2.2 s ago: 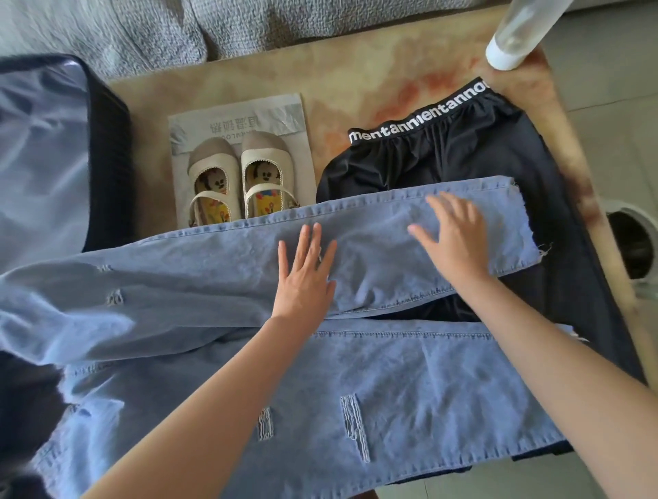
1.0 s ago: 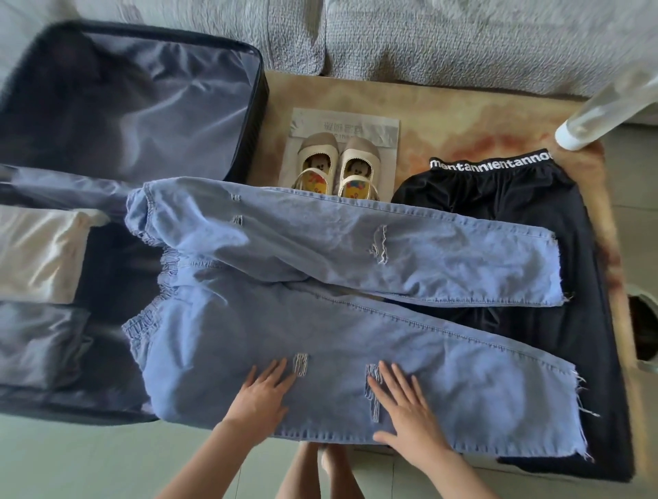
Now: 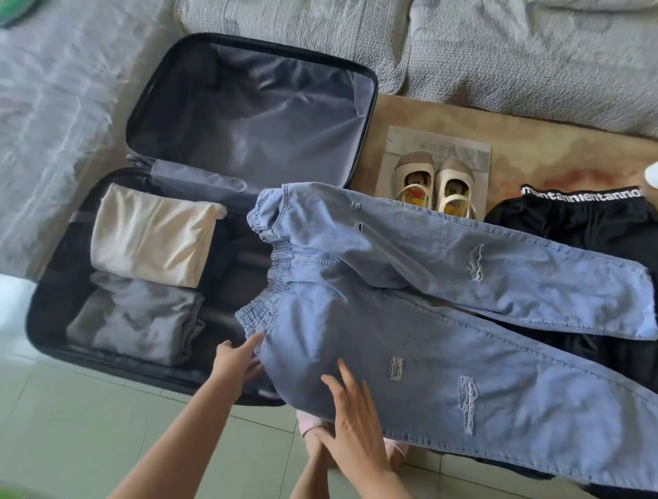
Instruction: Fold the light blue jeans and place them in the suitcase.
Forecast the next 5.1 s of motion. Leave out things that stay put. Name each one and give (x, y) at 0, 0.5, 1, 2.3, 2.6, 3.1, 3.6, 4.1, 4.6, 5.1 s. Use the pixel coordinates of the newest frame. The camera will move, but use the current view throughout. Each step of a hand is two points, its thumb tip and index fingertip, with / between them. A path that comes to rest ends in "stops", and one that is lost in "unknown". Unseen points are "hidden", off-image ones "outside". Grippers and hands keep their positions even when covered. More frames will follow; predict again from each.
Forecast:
light blue ripped jeans: (432, 324) (429, 324) (427, 320) (420, 279) (412, 276) (412, 275) (406, 274) (404, 286) (420, 277) (414, 291)
left hand: (264, 333)/(230, 342) (221, 338)/(219, 340) (202, 331)/(192, 333) (257, 263)/(242, 266) (250, 246)/(246, 253) (239, 244)/(241, 253) (234, 231)/(217, 236) (253, 234)/(228, 220) (363, 251)/(374, 228) (374, 260)/(395, 243)
right hand: (306, 455)/(318, 383) (333, 411)/(329, 410) (360, 379)/(349, 366) (351, 191)/(363, 187) (320, 182)/(330, 177) (328, 192)/(334, 184) (332, 197)/(339, 184) (355, 205)/(365, 187) (426, 297)/(447, 282) (512, 313)/(508, 312)

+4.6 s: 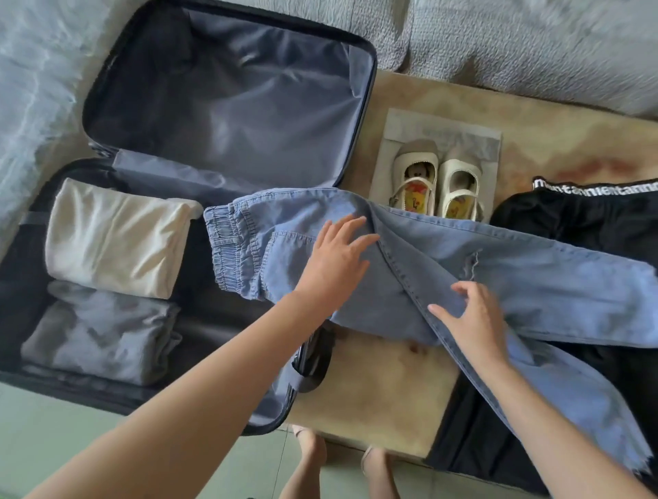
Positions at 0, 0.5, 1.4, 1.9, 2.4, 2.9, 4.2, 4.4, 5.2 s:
light blue ripped jeans: (422, 278) (436, 293) (440, 278) (441, 277) (466, 285) (468, 283) (466, 283) (476, 287) (462, 280)
left hand: (361, 259)/(373, 233) (372, 266)/(396, 247) (418, 220)/(439, 198) (468, 220)/(462, 215) (505, 243)/(501, 232) (504, 232)/(502, 228) (490, 225)/(489, 216) (495, 240)/(504, 222) (549, 309)/(555, 297)
right hand: (430, 308)/(452, 292) (524, 328)/(519, 325) (563, 272)/(570, 260) (621, 314)/(628, 299) (625, 332)/(632, 327) (646, 292)/(653, 282) outside outside/(656, 355) outside

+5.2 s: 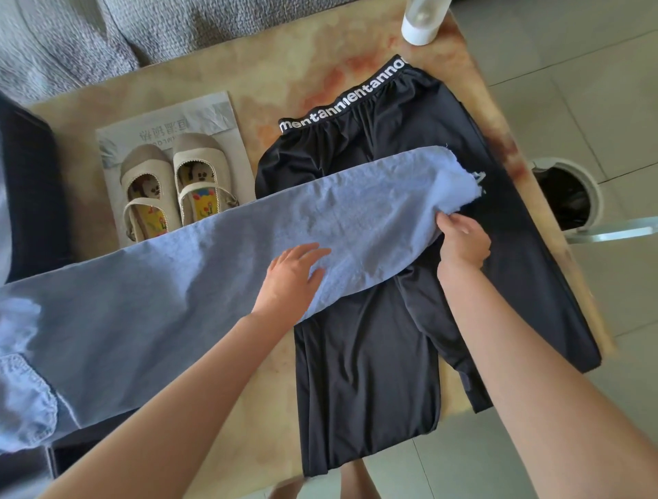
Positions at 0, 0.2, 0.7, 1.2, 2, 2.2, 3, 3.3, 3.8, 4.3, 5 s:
light blue ripped jeans: (221, 288) (212, 292) (207, 292) (214, 288) (187, 309) (177, 317) (169, 309) (163, 307) (161, 308) (156, 308) (174, 281)
left hand: (324, 263)/(331, 244) (325, 190)/(331, 199) (292, 225)/(298, 225) (324, 216)/(331, 215) (287, 238)/(308, 248) (279, 279)/(272, 262) (276, 236)/(272, 233) (270, 238)/(272, 236) (260, 230)/(268, 232) (246, 235)/(251, 243) (320, 191)/(317, 174)
right hand: (440, 207)/(440, 216) (379, 225)/(387, 225) (448, 195)/(450, 199) (468, 228)/(466, 218) (312, 294)/(295, 283) (288, 312)/(275, 292) (309, 314)/(308, 291) (315, 304)/(314, 303) (326, 296)/(326, 290) (342, 299)/(345, 304) (387, 302)/(383, 279)

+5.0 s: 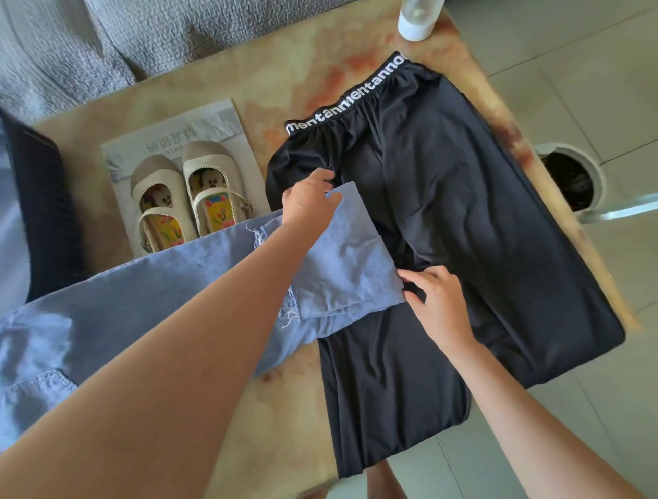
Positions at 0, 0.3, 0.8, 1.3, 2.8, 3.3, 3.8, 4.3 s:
light blue ripped jeans: (195, 288) (198, 274) (204, 278) (194, 308) (99, 370) (100, 343) (112, 325) (117, 314)
left hand: (335, 188)/(330, 172) (350, 176)/(344, 179) (343, 173)/(347, 172) (331, 284)/(340, 246) (141, 290)/(111, 271) (234, 231)/(222, 206) (216, 214)/(218, 216) (217, 212)/(219, 211)
right hand: (407, 295)/(402, 272) (408, 288)/(402, 280) (421, 293)/(413, 291) (381, 270)/(397, 254) (249, 399)/(244, 351) (293, 325)/(300, 330) (297, 339)/(291, 353) (292, 366)/(295, 371)

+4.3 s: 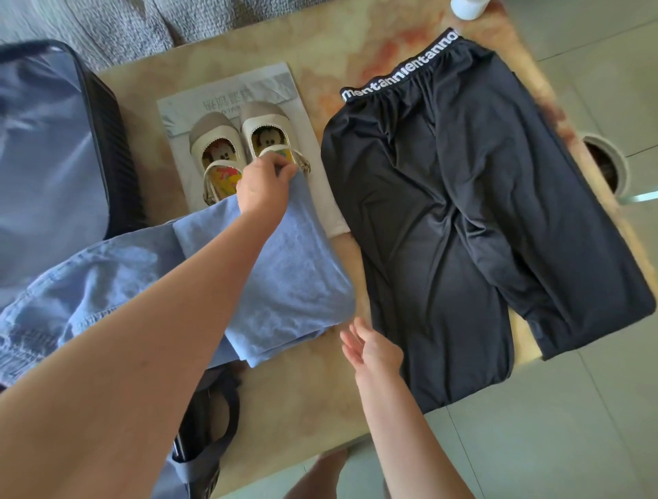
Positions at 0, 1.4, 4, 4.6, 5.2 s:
light blue ripped jeans: (190, 257) (176, 312) (361, 271) (399, 243) (430, 247)
left hand: (289, 164)/(288, 165) (57, 376)/(23, 397) (274, 318)/(252, 286) (410, 300)/(385, 246) (384, 303)/(389, 276)
right hand: (350, 319)/(352, 325) (285, 261)/(290, 243) (191, 255)/(205, 187) (408, 182)/(410, 157) (465, 215)/(487, 179)

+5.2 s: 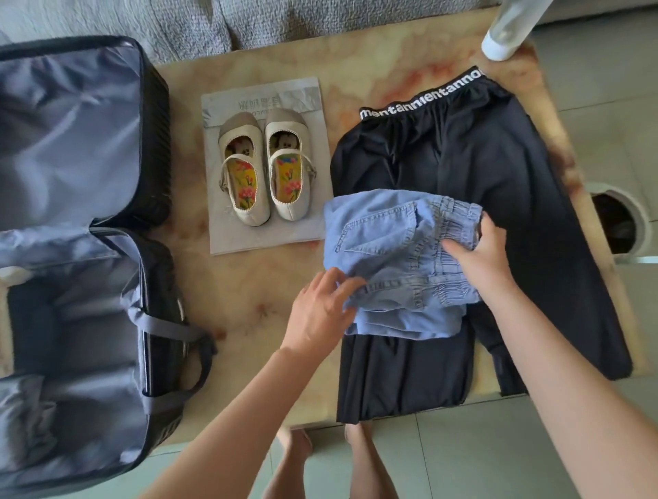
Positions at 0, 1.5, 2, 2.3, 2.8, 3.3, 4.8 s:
light blue ripped jeans: (401, 262) (387, 253) (393, 251) (395, 255) (398, 266) (397, 265) (31, 336)
left hand: (346, 302)/(357, 280) (335, 328)/(342, 331) (349, 298)/(326, 278) (353, 266)/(316, 233) (318, 261)/(317, 241) (358, 282)/(340, 226) outside
right hand: (442, 241)/(470, 211) (346, 161)/(347, 166) (389, 243)/(412, 204) (439, 240)/(477, 203) (439, 300)/(465, 239) (446, 292)/(471, 248) (101, 357)/(71, 276)

